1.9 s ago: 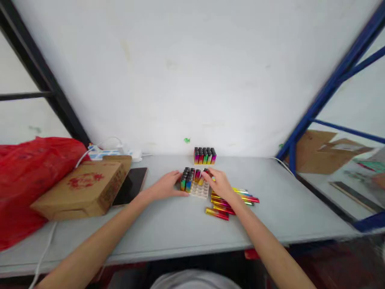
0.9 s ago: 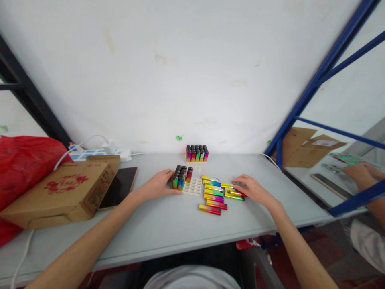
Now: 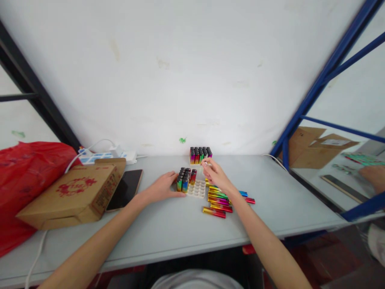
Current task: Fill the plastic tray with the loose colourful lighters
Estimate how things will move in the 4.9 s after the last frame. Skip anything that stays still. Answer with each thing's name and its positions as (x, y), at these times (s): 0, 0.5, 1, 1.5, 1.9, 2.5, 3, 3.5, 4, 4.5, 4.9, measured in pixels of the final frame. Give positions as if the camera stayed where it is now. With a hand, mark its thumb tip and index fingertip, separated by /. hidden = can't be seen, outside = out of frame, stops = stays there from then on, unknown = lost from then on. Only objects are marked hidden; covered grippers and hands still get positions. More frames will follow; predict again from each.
silver and gold lighter: (206, 164) (206, 174) (199, 179) (192, 183) stops
red and gold lighter: (248, 200) (248, 200) (248, 200) (248, 200) (248, 200) (248, 200) (248, 200) (248, 200) (248, 200) (242, 176) (218, 155)
red and gold lighter: (214, 212) (214, 212) (214, 212) (214, 212) (214, 212) (211, 204) (217, 194) (217, 197) stops
right hand: (202, 162)/(202, 166) (201, 174)/(210, 181) (197, 173)/(201, 181) (190, 182)/(195, 184) (222, 171)/(222, 175) (208, 205)/(208, 186) (213, 202)/(211, 179) (216, 194)/(212, 183) (250, 180)/(246, 176) (243, 179)/(242, 177) (212, 154)/(212, 158)

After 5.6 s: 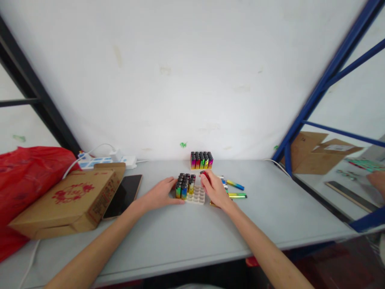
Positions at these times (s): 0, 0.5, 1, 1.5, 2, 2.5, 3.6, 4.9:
red and gold lighter: (205, 176) (194, 188) (191, 190) (192, 190) (192, 190) (192, 190) (192, 190) hidden
silver and gold lighter: (215, 177) (215, 177) (215, 177) (216, 177) (222, 167) (215, 171) (202, 187) (187, 191)
right hand: (200, 175)/(200, 182) (192, 189)/(196, 192) (189, 193)/(197, 194) (222, 176)/(221, 174) (224, 164)/(227, 163) (214, 166)/(213, 172) (199, 180)/(208, 191) (221, 187)/(221, 187)

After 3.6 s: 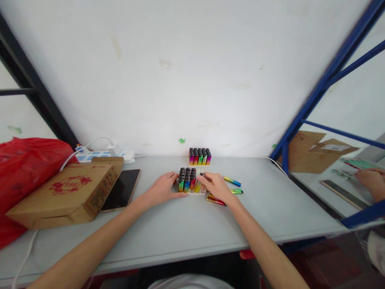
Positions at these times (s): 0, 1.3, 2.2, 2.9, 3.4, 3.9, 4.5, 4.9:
clear plastic lighter tray: (192, 185) (186, 183) (183, 184) (185, 183) (186, 187) stops
silver and gold lighter: (199, 183) (184, 187) stops
silver and gold lighter: hidden (215, 182) (219, 169) (218, 170) (195, 175) (192, 178) stops
blue and gold lighter: (232, 181) (232, 181) (232, 181) (232, 181) (232, 181) (232, 181) (231, 181) (230, 166)
left hand: (187, 195)/(179, 185) (180, 192)/(175, 182) (179, 190)/(174, 179) (179, 192)/(174, 182) (179, 196)/(174, 184) stops
right hand: (196, 176)/(205, 187) (218, 184)/(218, 184) (219, 161)/(216, 167) (211, 168)/(215, 178) (193, 175)/(197, 181) (192, 182)/(194, 182) (235, 181)/(235, 181) (234, 166)/(235, 165)

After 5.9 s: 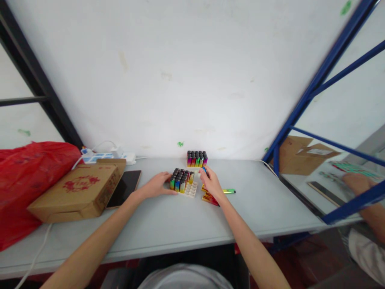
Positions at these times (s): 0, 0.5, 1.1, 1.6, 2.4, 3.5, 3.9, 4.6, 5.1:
blue and gold lighter: (210, 170) (205, 177) (196, 181) (191, 180) (191, 180) (191, 180) (191, 180) hidden hidden
purple and gold lighter: (206, 190) hidden hidden hidden (211, 190) (209, 174) (207, 178) (196, 179) (191, 181)

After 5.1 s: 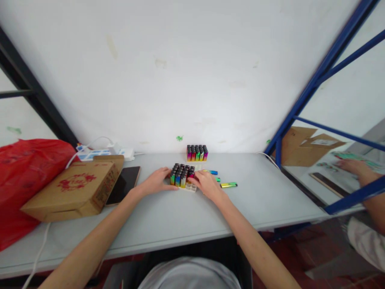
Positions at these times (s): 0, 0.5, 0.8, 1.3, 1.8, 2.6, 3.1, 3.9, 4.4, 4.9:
green and gold lighter: (229, 185) (229, 185) (226, 183) (216, 163) (205, 173) (203, 172) (194, 176) stops
blue and gold lighter: (212, 172) (212, 172) (212, 172) (212, 172) (212, 172) (212, 172) (212, 172) (209, 171) (213, 164) (208, 172)
right hand: (188, 179)/(193, 181) (224, 175)/(223, 175) (232, 187)/(232, 184) (218, 157)/(217, 157) (204, 164)/(205, 179) (199, 171)/(201, 176) (194, 177)/(196, 180) (215, 173)/(213, 169) (209, 166)/(212, 165) (206, 163)/(202, 170)

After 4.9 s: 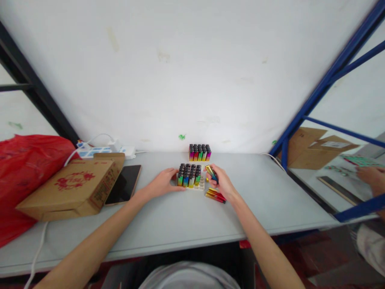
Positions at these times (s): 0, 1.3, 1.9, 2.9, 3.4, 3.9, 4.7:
blue and gold lighter: (212, 174) hidden (208, 175) (198, 182) (195, 183) stops
green and gold lighter: (214, 180) (214, 180) (214, 180) (214, 180) (214, 180) (214, 180) (216, 161)

